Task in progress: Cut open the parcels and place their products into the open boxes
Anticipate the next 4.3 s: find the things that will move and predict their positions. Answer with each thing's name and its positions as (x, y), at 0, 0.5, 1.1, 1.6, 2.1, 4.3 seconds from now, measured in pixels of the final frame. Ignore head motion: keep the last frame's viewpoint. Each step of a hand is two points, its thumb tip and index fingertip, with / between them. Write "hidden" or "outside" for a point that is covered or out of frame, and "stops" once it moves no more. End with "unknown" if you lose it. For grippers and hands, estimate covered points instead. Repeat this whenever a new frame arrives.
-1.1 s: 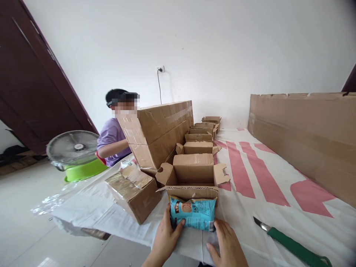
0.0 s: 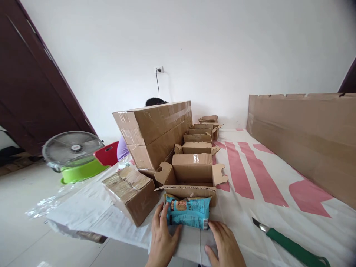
blue snack packet: (187, 211) (187, 212) (188, 205) (188, 207) (192, 208) (193, 193)
left hand: (175, 221)/(168, 204) (187, 230)/(188, 209) (188, 222)/(192, 202) (187, 221)/(191, 205) (201, 184)/(202, 171) (212, 213)/(218, 209)
right hand: (213, 246)/(206, 224) (214, 246)/(206, 225) (212, 248)/(205, 227) (212, 248)/(205, 230) (211, 247)/(205, 232) (200, 247)/(204, 235)

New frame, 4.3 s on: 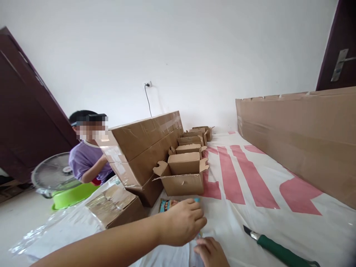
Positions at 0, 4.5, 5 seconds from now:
blue snack packet: (178, 207) (169, 197) (169, 197)
small taped cardboard parcel: (116, 211) (226, 244) (224, 244)
green utility knife: (279, 251) (247, 237) (267, 247)
left hand: (197, 227)/(204, 222) outside/(190, 223) outside/(190, 221)
right hand: outside/(195, 253) (252, 249)/(248, 229) (281, 261)/(270, 243)

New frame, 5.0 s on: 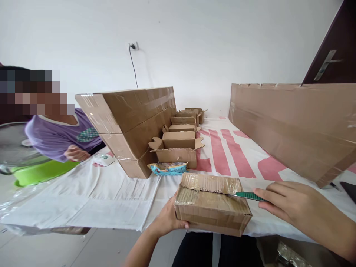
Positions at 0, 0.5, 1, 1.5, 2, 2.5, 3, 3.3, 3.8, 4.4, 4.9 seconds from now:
green utility knife: (252, 197) (255, 198) (280, 185) (259, 197) hidden hidden hidden hidden (263, 203) stops
right hand: (263, 202)/(254, 194) (269, 204)/(260, 198) (287, 192)/(282, 183) (259, 197)/(256, 191) (230, 192)/(232, 195) (233, 192)/(235, 193) (239, 188)/(238, 196) (240, 188)/(239, 195) (264, 195)/(264, 200) (271, 230)/(272, 239) (267, 240)/(256, 231)

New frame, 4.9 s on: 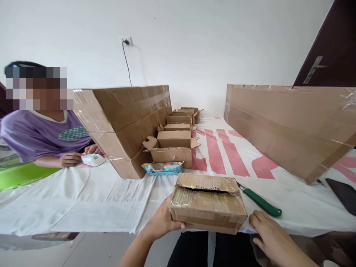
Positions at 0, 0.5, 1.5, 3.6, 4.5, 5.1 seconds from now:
small white and green product carton: hidden hidden (201, 203) (199, 200) (215, 136) (217, 153)
left hand: (186, 227)/(182, 189) (185, 228)/(181, 186) (186, 224)/(182, 189) (185, 220)/(182, 187) (173, 160)/(172, 141) (208, 166)/(208, 147)
right hand: (260, 236)/(250, 227) (249, 204)/(251, 209) (219, 238)/(222, 233) (208, 202)/(209, 200) (225, 142)/(222, 129) (230, 160)/(224, 144)

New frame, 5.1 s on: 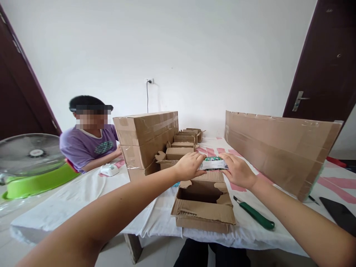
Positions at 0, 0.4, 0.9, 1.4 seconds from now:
small white and green product carton: (212, 163) (227, 188) (228, 218) (229, 248)
left hand: (206, 173)/(206, 159) (218, 202)/(217, 180) (182, 170)/(182, 167) (176, 218)/(184, 188)
right hand: (222, 168)/(217, 157) (238, 195)/(233, 178) unknown

